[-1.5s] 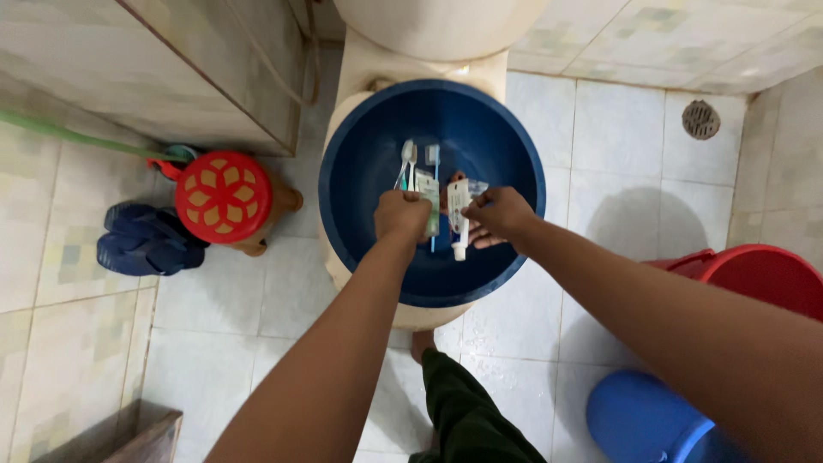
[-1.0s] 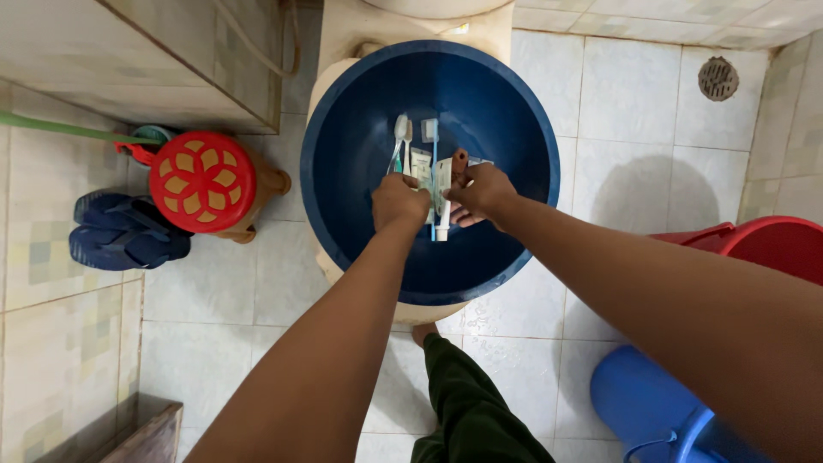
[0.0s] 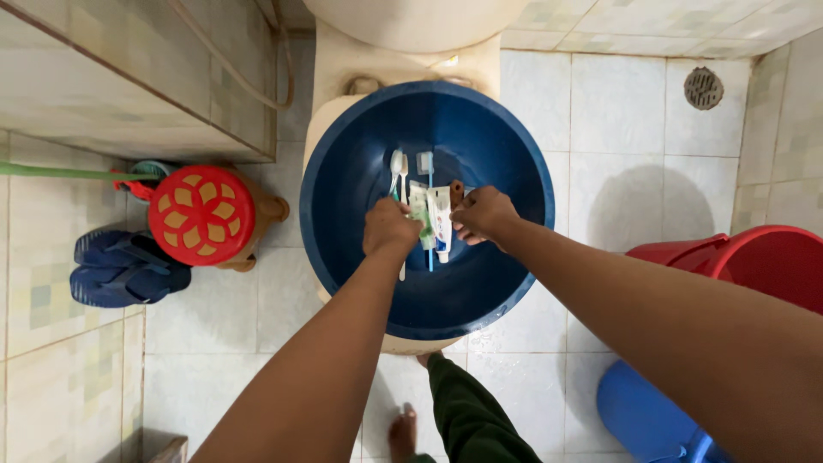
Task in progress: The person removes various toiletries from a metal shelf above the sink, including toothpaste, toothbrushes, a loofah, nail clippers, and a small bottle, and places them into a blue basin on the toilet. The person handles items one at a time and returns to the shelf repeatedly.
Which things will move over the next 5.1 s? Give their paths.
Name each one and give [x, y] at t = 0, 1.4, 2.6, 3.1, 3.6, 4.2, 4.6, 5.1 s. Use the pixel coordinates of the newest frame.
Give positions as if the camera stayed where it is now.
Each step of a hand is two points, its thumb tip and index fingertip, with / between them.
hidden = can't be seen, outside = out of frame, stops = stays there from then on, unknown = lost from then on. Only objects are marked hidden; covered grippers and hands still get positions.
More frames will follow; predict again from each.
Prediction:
left hand: [419, 225]/[407, 212] [400, 266]/[395, 256] [495, 418]/[505, 406] outside outside outside outside outside
right hand: [453, 217]/[458, 217] [460, 267]/[456, 269] outside outside outside outside outside outside

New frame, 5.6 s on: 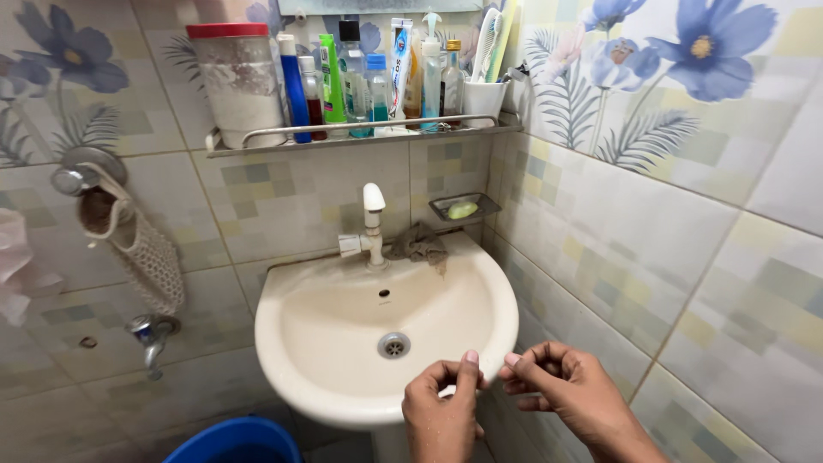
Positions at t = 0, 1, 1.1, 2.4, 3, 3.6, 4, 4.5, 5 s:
metal nail clippers: hidden [444, 132] [444, 132] [447, 136] [464, 122] [420, 98] [401, 97] [406, 103] [408, 104]
left hand: [472, 351]/[479, 380] [408, 131]/[377, 132] [407, 131]/[377, 132] [403, 132]/[397, 141] [402, 132]/[397, 140] [399, 133]/[398, 140] [398, 135]/[389, 137] [395, 130]/[389, 127] [396, 131]/[386, 122]
right hand: [510, 353]/[518, 373] [446, 137]/[466, 131] [446, 135]/[467, 130] [451, 137]/[460, 143] [477, 109]/[483, 116] [408, 115]/[408, 106] [404, 125]/[393, 114] [412, 125]/[399, 120] [414, 124]/[408, 117]

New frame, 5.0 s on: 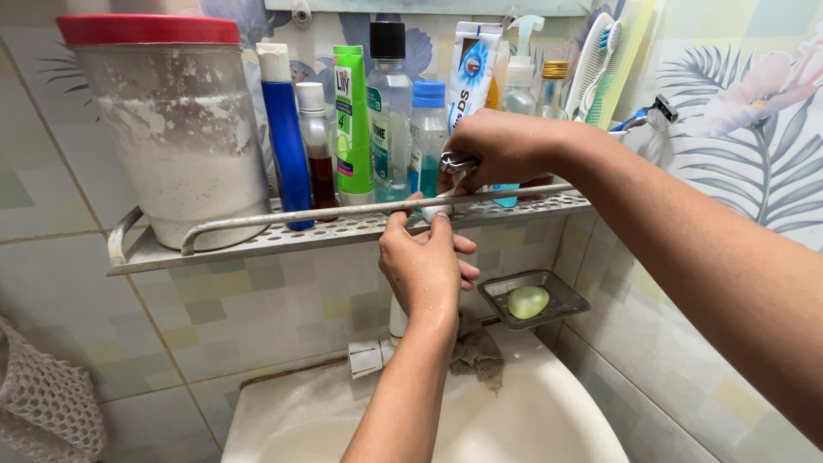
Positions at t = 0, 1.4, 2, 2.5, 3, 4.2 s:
small white tube with green stripe: [450, 208] [528, 273] [563, 443] outside hidden hidden
metal nail clippers: [457, 162] [615, 245] [690, 425] outside outside hidden
left hand: [441, 214]/[421, 194] [518, 261]/[486, 250] [585, 459]/[547, 422] outside unknown
right hand: [465, 195]/[455, 180] [549, 259]/[523, 253] [605, 442]/[565, 413] outside outside unknown

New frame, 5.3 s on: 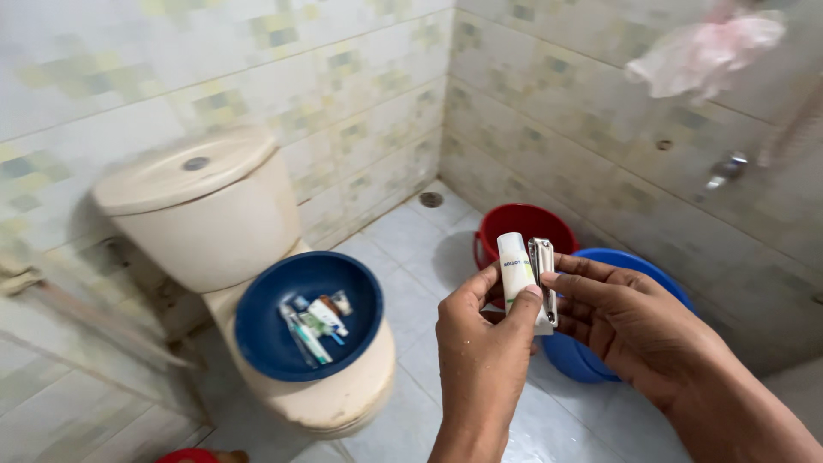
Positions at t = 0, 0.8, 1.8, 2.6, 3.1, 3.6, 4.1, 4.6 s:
small white tube with green stripe: [519, 280] [282, 278] [307, 318] [320, 354] [321, 359] [324, 358] [317, 356] [300, 341]
metal nail clippers: [545, 280] [315, 275] [312, 312] [326, 345] [326, 350] [324, 348] [323, 347] [311, 337]
left hand: [535, 285]/[522, 259] [308, 276]/[309, 265] [322, 324]/[311, 327] [330, 357]/[316, 359] [329, 361]/[315, 363] [326, 361]/[316, 362] [327, 366]/[315, 368] [334, 355]/[328, 358]
right hand: [557, 270]/[536, 263] [339, 268]/[334, 267] [326, 315]/[331, 313] [333, 351]/[334, 344] [334, 355]/[335, 348] [337, 355]/[336, 352] [339, 356]/[342, 351] [334, 346]/[336, 345]

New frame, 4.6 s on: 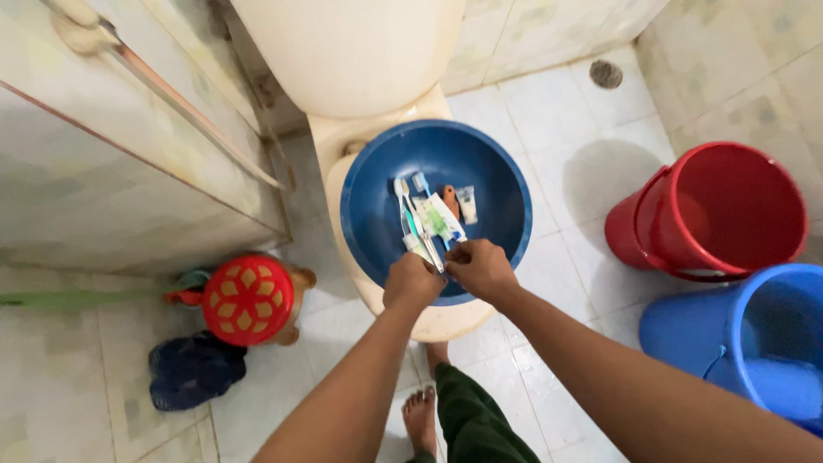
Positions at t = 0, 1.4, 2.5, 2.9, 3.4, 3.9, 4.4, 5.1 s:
left hand: [447, 278]/[436, 275] [689, 343]/[628, 305] unknown
right hand: [450, 267]/[451, 263] [676, 323]/[651, 283] unknown

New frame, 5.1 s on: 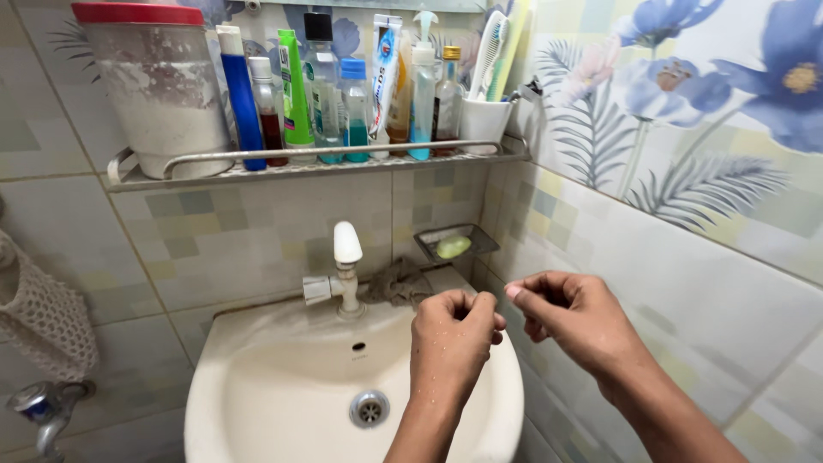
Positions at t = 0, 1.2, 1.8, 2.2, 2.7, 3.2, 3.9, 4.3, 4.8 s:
small glass olive oil bottle with gold cap: [446, 103] [446, 82] [448, 81] [456, 80] [471, 76] [513, 13] [534, 153] [574, 224] [754, 424]
left hand: [489, 298]/[491, 328] [472, 124]/[450, 109] [478, 139]/[436, 98] [486, 140]/[447, 101] [500, 134]/[465, 92] [513, 74]/[508, 14] [496, 161]/[520, 189] [508, 215]/[535, 237] [552, 299]/[577, 315]
right hand: [510, 288]/[510, 303] [453, 110]/[474, 85] [449, 98]/[476, 90] [462, 96]/[488, 88] [480, 86]/[504, 82] [526, 7]/[535, 16] [535, 128]/[525, 140] [553, 181]/[546, 186] [620, 297]/[566, 307]

